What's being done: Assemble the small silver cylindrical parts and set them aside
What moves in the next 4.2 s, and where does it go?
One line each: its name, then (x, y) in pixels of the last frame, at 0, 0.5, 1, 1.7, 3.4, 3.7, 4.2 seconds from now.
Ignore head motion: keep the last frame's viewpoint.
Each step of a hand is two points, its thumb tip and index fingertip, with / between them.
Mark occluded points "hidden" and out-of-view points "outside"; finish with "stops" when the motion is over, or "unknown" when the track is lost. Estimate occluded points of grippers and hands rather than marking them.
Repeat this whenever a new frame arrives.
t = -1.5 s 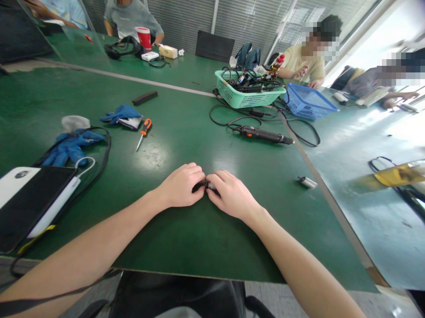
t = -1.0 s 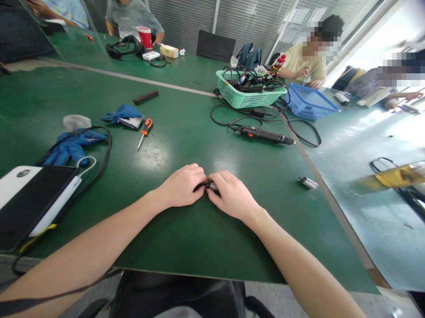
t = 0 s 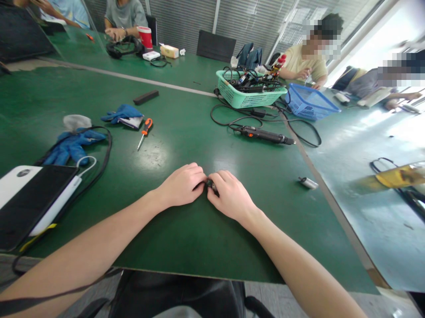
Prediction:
right hand: (211, 187)/(210, 187) (212, 185)/(211, 187) (211, 185)/(209, 186) (209, 186)/(207, 186) (283, 168)/(283, 163) (286, 168)/(295, 174) (279, 168)/(286, 175)

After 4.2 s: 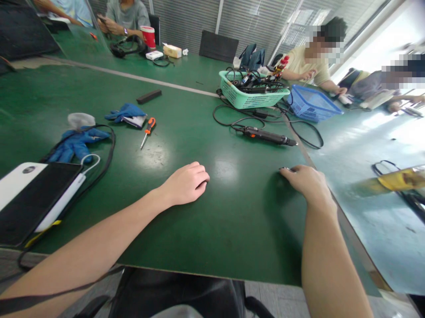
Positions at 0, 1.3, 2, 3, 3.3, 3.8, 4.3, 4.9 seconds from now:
silver cylindrical part with dark tip: hidden (226, 175) (217, 186) stops
left hand: (205, 182)/(207, 185) (203, 177)/(204, 174) (203, 176)/(203, 169) (206, 190)/(205, 188) stops
right hand: (281, 169)/(288, 176) (233, 182)/(222, 170) (221, 191)/(214, 186) (216, 193)/(215, 189) (216, 193)/(215, 189) (215, 192)/(214, 189) (215, 193)/(214, 188) (213, 190)/(214, 188)

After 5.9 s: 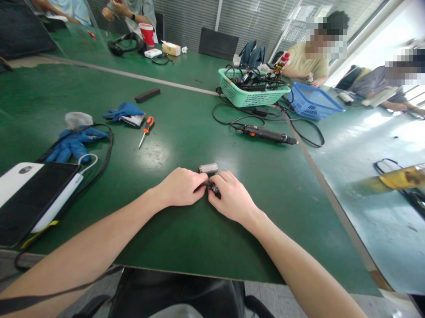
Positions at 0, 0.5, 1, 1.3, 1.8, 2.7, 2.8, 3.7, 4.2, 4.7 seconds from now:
left hand: (203, 187)/(202, 187) (203, 186)/(201, 185) (204, 187)/(201, 187) (204, 187)/(201, 186) (206, 190)/(201, 187) (207, 191)/(202, 187) (207, 191)/(202, 187) (207, 195)/(201, 189) (207, 194)/(204, 187) (205, 187)/(202, 185)
right hand: (211, 190)/(210, 188) (210, 190)/(209, 190) (209, 189)/(208, 190) (209, 189)/(207, 191) (210, 191)/(207, 191) (208, 192)/(204, 191) (208, 192)/(203, 191) (208, 192)/(205, 193) (221, 188)/(218, 189) unknown

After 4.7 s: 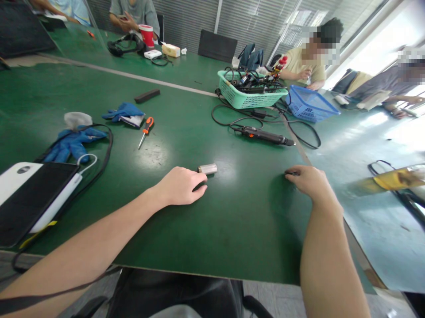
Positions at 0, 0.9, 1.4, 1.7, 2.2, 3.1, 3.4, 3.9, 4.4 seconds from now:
silver cylindrical part with black end: (208, 169) (208, 170) (206, 179) (209, 182) (210, 184) (212, 184) stops
left hand: (204, 187)/(202, 186) (204, 177)/(203, 170) (209, 185)/(208, 177) (208, 186)/(206, 179) (207, 187)/(205, 184) (206, 188)/(207, 185) (205, 189)/(208, 185) stops

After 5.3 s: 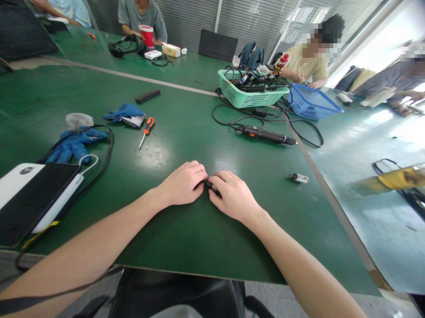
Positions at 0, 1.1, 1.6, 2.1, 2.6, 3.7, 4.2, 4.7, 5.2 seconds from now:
small black part: (210, 185) (210, 186) (210, 183) (209, 185) (210, 184) (210, 185) (210, 185) (210, 185) (232, 177)
right hand: (212, 190)/(210, 186) (211, 189)/(209, 187) (212, 188)/(211, 185) (212, 188)/(211, 186) (213, 187)/(212, 188) (211, 186)/(210, 188) (210, 187)/(208, 187) (211, 187)/(209, 188) (230, 177)/(228, 178)

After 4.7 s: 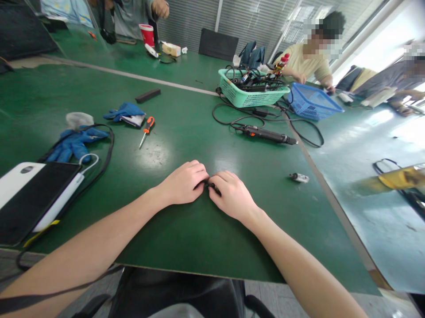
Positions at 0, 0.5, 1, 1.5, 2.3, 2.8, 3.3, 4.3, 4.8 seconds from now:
silver cylindrical part with black end: hidden hidden hidden hidden hidden (218, 174) (210, 166) (208, 161) (208, 161)
silver cylindrical part with dark tip: (300, 178) (300, 178) hidden hidden (251, 173) (237, 172) (235, 171) (218, 186) (219, 185)
small black part: (211, 185) (232, 177) (282, 165) (278, 166) (271, 170) hidden hidden hidden hidden
left hand: (203, 183)/(207, 184) (203, 183)/(208, 184) (202, 183)/(207, 184) (202, 183)/(207, 184) (204, 177)/(207, 176) (212, 181)/(216, 172) (203, 171)/(209, 162) (211, 188)/(214, 184) (215, 192)/(217, 184)
right hand: (211, 187)/(209, 187) (230, 177)/(228, 177) (278, 166)/(277, 165) (285, 166)/(287, 168) (222, 176)/(219, 165) (261, 160)/(260, 154) (244, 168)/(234, 166) (227, 196)/(218, 185) (227, 205)/(217, 183)

